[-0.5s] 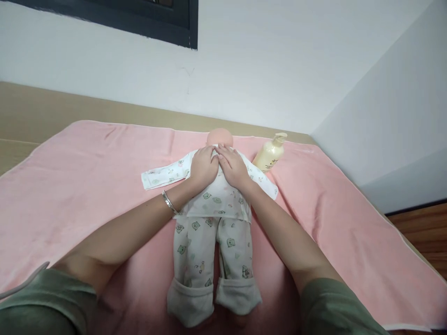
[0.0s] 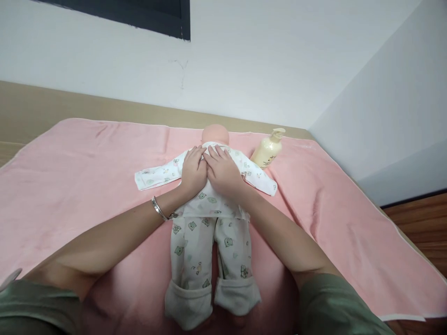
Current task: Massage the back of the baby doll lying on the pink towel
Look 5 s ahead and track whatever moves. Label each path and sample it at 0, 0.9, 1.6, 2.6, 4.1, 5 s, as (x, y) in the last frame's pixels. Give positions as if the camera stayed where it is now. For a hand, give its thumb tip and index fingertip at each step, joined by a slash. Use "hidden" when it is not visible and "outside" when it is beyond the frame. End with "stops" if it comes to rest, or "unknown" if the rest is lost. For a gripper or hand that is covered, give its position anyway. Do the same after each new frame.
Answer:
right hand: (208, 166)/(202, 153) (217, 154)/(221, 143) (211, 164)/(212, 148) (217, 156)/(222, 144) (217, 157)/(220, 148) (216, 159)/(219, 148)

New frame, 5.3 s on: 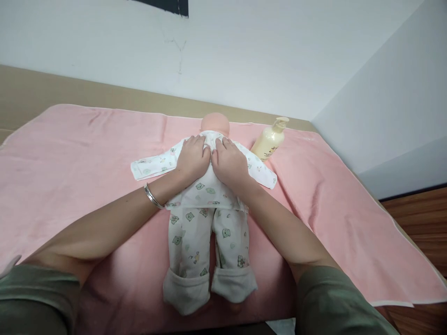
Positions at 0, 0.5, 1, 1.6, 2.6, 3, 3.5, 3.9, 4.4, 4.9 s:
left hand: (205, 145)/(208, 141) (206, 146)/(208, 143) (209, 152)/(211, 140) (208, 151)/(210, 155) (209, 140)/(206, 146) (209, 147)/(212, 150) (206, 143)/(209, 138) (207, 144)/(209, 137) (208, 145)/(208, 144) (211, 148)/(205, 142)
right hand: (215, 149)/(214, 140) (217, 151)/(217, 142) (218, 145)/(222, 142) (218, 142)/(223, 145) (215, 148)/(220, 142) (216, 143)/(222, 142) stops

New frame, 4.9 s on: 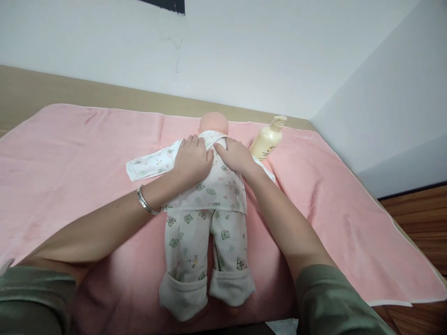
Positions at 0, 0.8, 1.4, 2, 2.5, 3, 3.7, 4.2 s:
left hand: (209, 148)/(203, 142) (204, 147)/(204, 151) (204, 147)/(206, 150) (206, 146)/(208, 150) (201, 141)/(205, 139) stops
right hand: (215, 141)/(220, 144) (215, 145)/(224, 142) (216, 144)/(221, 146) (219, 140)/(221, 148) (213, 145)/(211, 140) (213, 146)/(209, 139) (213, 147)/(208, 138) (210, 149)/(206, 139)

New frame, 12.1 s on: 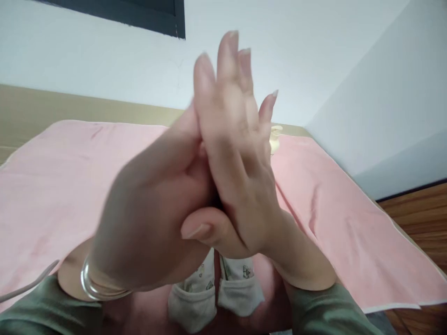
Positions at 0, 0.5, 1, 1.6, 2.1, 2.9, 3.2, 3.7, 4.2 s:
baby doll in white patterned pajamas: (213, 270) (213, 270) (214, 208) stops
right hand: (138, 234)/(158, 78) (209, 164)/(199, 142) (211, 160)/(209, 144) (209, 157)/(206, 144) (211, 162)/(203, 148) (214, 156)/(216, 143) (208, 168)/(204, 154) (209, 167)/(207, 152) (215, 153)/(221, 144)

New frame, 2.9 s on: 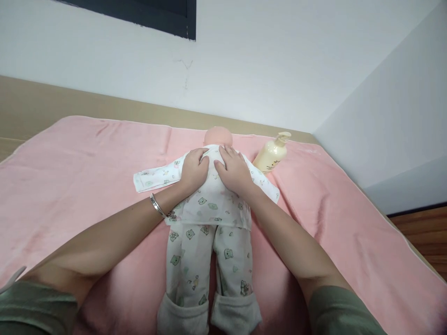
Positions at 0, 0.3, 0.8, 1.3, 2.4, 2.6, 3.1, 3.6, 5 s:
left hand: (206, 157)/(211, 151) (204, 157)/(211, 152) (205, 157)/(207, 148) (208, 160)/(208, 161) (211, 157)/(210, 153) (212, 162)/(214, 160) (212, 159)/(210, 162) stops
right hand: (216, 160)/(220, 147) (209, 173)/(206, 157) (211, 171)/(210, 155) (218, 156)/(224, 148) (215, 164)/(220, 161) (222, 153)/(225, 157) (220, 161)/(221, 161) (220, 164)/(221, 164) (217, 164)/(217, 155)

